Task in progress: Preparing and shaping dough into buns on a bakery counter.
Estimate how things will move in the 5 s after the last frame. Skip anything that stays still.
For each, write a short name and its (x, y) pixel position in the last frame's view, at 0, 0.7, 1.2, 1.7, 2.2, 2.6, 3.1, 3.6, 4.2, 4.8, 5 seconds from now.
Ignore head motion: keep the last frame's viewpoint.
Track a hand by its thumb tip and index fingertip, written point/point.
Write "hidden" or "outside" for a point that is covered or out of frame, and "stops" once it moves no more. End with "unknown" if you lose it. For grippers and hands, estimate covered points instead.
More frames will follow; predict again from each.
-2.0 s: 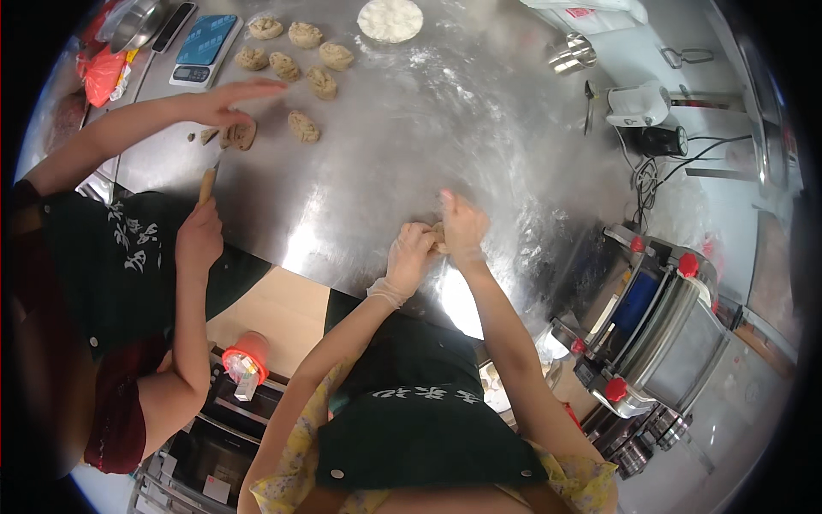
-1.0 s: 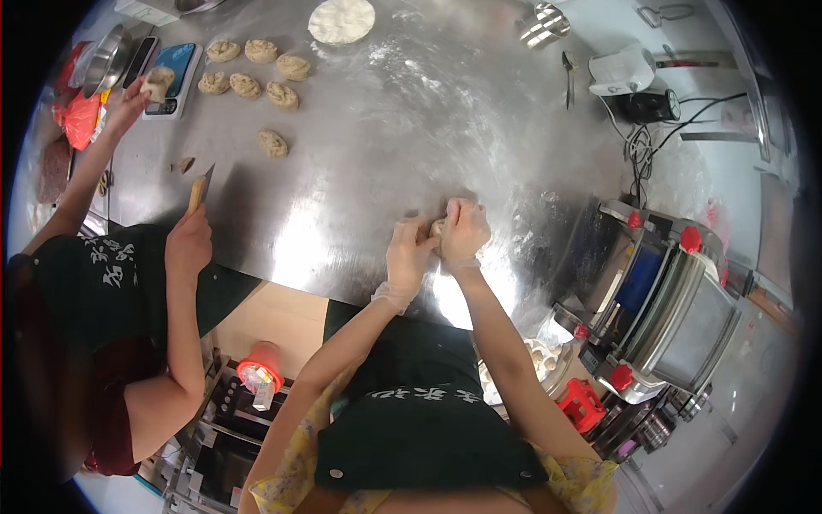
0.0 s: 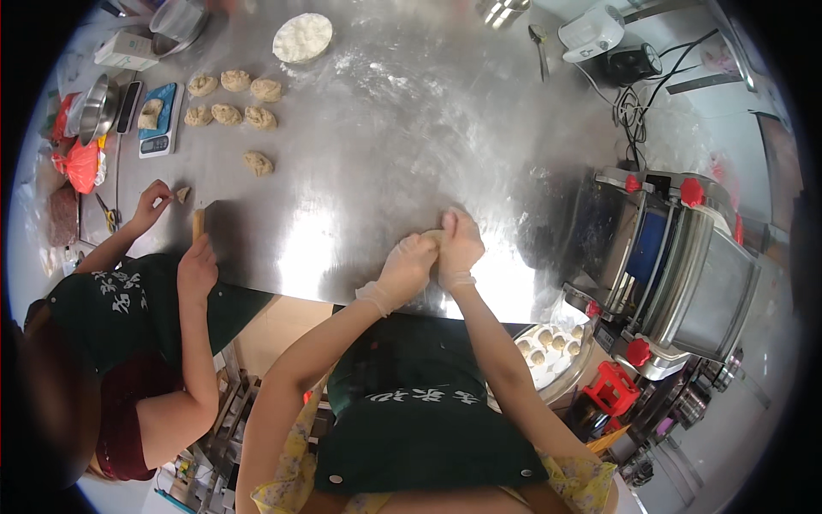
speckled round dough bun: (434, 240) (424, 239) (417, 239) (415, 227) (434, 229) (443, 232) (454, 246) (456, 214) (452, 234) (455, 257) (457, 254)
left hand: (431, 260)/(442, 243) (412, 256)/(429, 229) (428, 259)/(419, 240) (430, 247)/(426, 229) (431, 242)/(430, 225) (441, 245)/(443, 228) (440, 260)/(450, 241) (452, 235)/(461, 208) (445, 244)/(453, 221) (453, 281)/(465, 253) (461, 264)/(469, 232)
right hand: (447, 214)/(451, 209) (441, 222)/(445, 213) (419, 205)/(426, 201) (410, 201)/(423, 212) (439, 189)/(447, 205) (463, 199)/(464, 207) (469, 225)/(466, 232) (474, 190)/(468, 199) (473, 209)/(470, 221) (478, 245)/(480, 243) (492, 259)/(491, 254)

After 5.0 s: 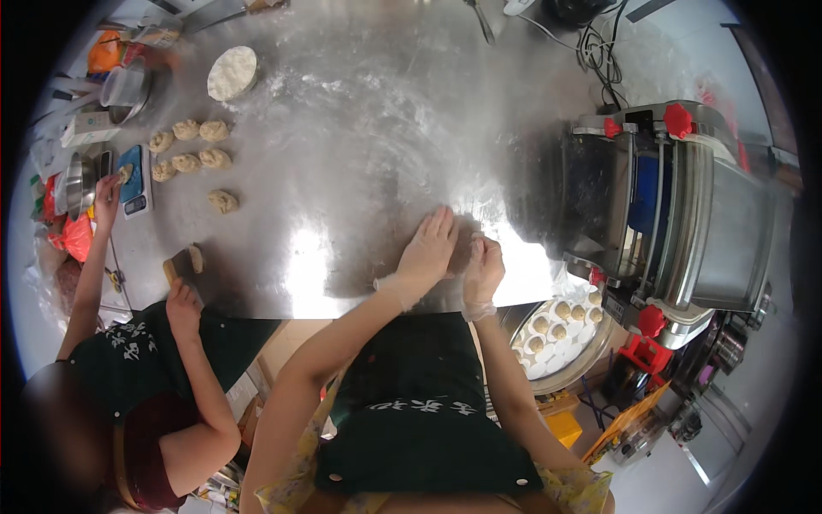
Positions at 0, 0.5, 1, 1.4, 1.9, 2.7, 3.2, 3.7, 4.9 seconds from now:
speckled round dough bun: (437, 246) (433, 239) (427, 227) (437, 248) (448, 274) (452, 268) (451, 272) (456, 275) (444, 294)
left hand: (449, 254)/(449, 219) (400, 154)/(404, 151) (435, 216)/(416, 184) (467, 245)/(447, 183) (462, 266)/(444, 188) (493, 283)/(480, 214) (460, 257)/(458, 205) (474, 258)/(454, 199) (458, 289)/(451, 234)
right hand: (478, 243)/(478, 237) (467, 249)/(465, 241) (468, 204)/(432, 168) (487, 223)/(424, 184) (517, 247)/(459, 183) (471, 235)/(388, 220) (461, 230)/(413, 203) (494, 241)/(450, 191) (468, 254)/(415, 233)

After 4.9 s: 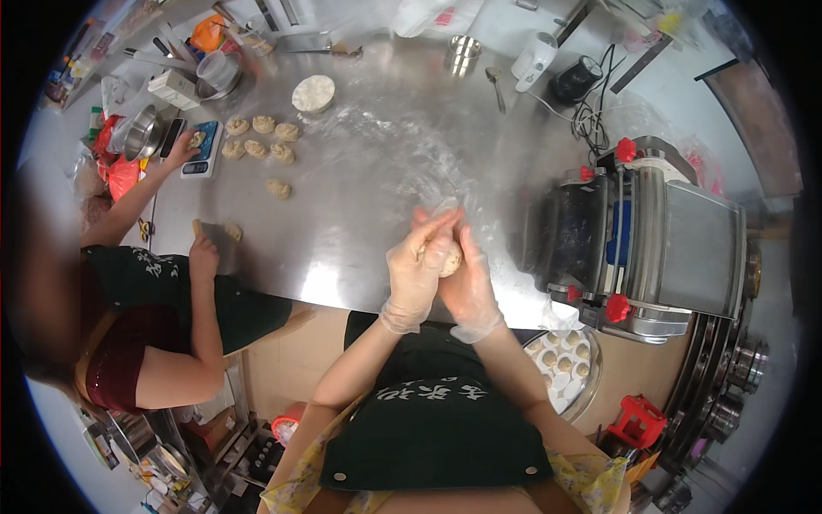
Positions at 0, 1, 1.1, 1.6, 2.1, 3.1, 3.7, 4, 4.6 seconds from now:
speckled round dough bun: (446, 258) hidden hidden (415, 271) (413, 267) (412, 277) stops
left hand: (457, 248)/(456, 219) (390, 276)/(376, 248) (381, 272)/(363, 244) (399, 262)/(406, 241) (399, 270)/(403, 248) (413, 277)/(405, 246) (408, 277)/(408, 252) (408, 280)/(409, 250) (408, 246)/(389, 205)
right hand: (466, 226)/(431, 213) (415, 267)/(427, 249) (410, 262)/(426, 239) (438, 281)/(445, 261) (432, 252)/(434, 236) (433, 265)/(440, 238) (424, 256)/(431, 230) (429, 260)/(442, 230) (452, 247)/(476, 222)

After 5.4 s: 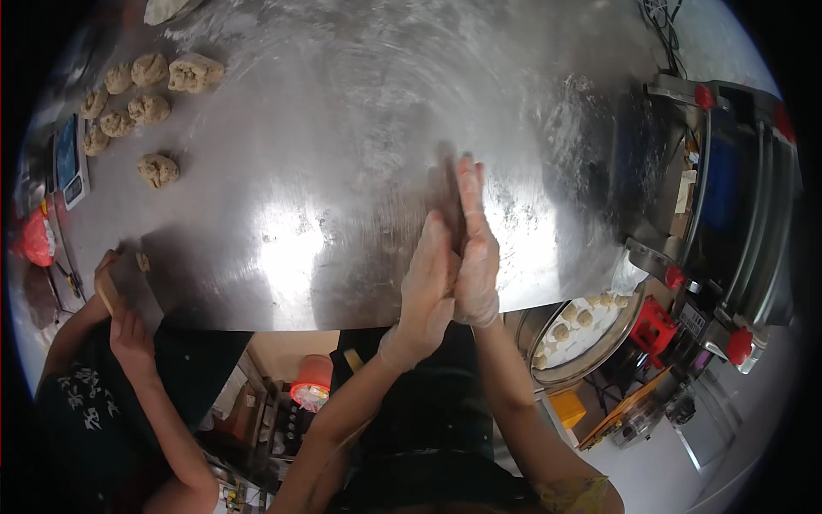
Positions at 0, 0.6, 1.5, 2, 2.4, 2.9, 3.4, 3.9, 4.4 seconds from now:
speckled round dough bun: (455, 270) (455, 270) (456, 270) (453, 264) (581, 348) (601, 321) (604, 303) stops
left hand: (459, 285)/(442, 215) (465, 254)/(454, 194) (391, 262)/(384, 208) (355, 245)/(370, 215) (334, 213)/(333, 184) (323, 186)/(318, 162) (317, 183)/(311, 158) (394, 205)/(395, 187) (309, 155)/(390, 112)
right hand: (489, 250)/(471, 174) (478, 268)/(467, 200) (498, 277)/(500, 234) (434, 282)/(441, 246) (558, 348)/(577, 333) (589, 317)/(602, 314) (579, 335)/(591, 335) (524, 343)/(533, 319) (387, 357)/(408, 344)

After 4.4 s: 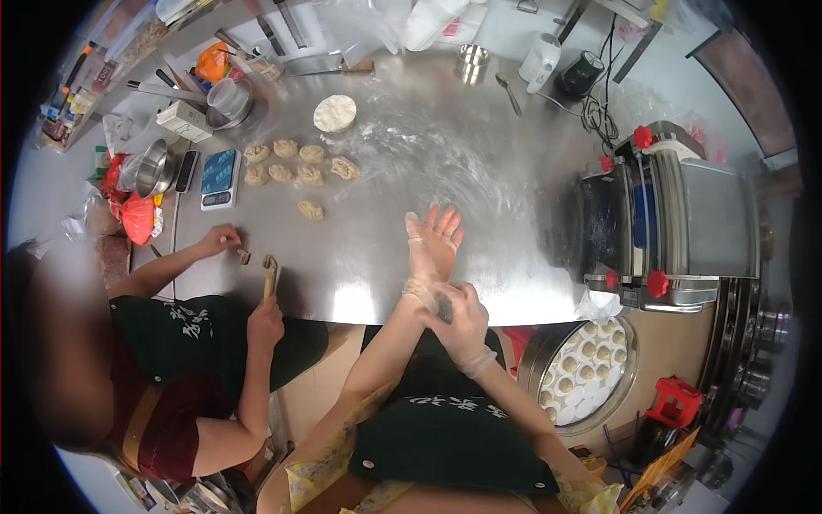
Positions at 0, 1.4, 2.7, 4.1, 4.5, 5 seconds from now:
left hand: (406, 216)/(439, 207) (452, 222)/(460, 197) (447, 190)/(443, 171) (461, 179)/(458, 167) (446, 157)/(396, 137) (375, 179)/(335, 163)
right hand: (432, 302)/(443, 288) (444, 212)/(442, 206) (424, 268)/(409, 227) (456, 225)/(456, 226) (425, 267)/(426, 249) (471, 255)/(463, 247)

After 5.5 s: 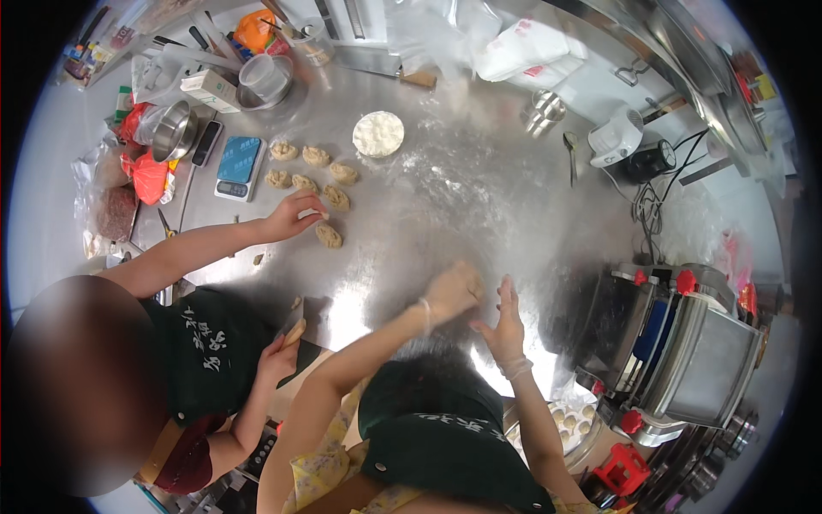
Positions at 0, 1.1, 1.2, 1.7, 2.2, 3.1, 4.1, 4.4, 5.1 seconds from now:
speckled lump of dough: (471, 285) (524, 340) (524, 346) (527, 356) (498, 350) (533, 363) (504, 348) (498, 345) (487, 332)
left hand: (482, 297)/(479, 289) (448, 262)/(455, 256) (466, 263)/(474, 258) (432, 260)/(425, 241) (482, 342)/(486, 337) (480, 292)/(484, 255) (467, 311)/(467, 286) (480, 343)/(482, 329) (471, 335)/(476, 324)
right hand: (484, 312)/(499, 286) (512, 344)/(524, 327) (512, 349)/(524, 332) (512, 356)/(528, 340) (485, 351)/(499, 330) (520, 361)/(532, 352) (495, 351)/(502, 332) (510, 332)/(516, 324) (500, 303)/(504, 303)

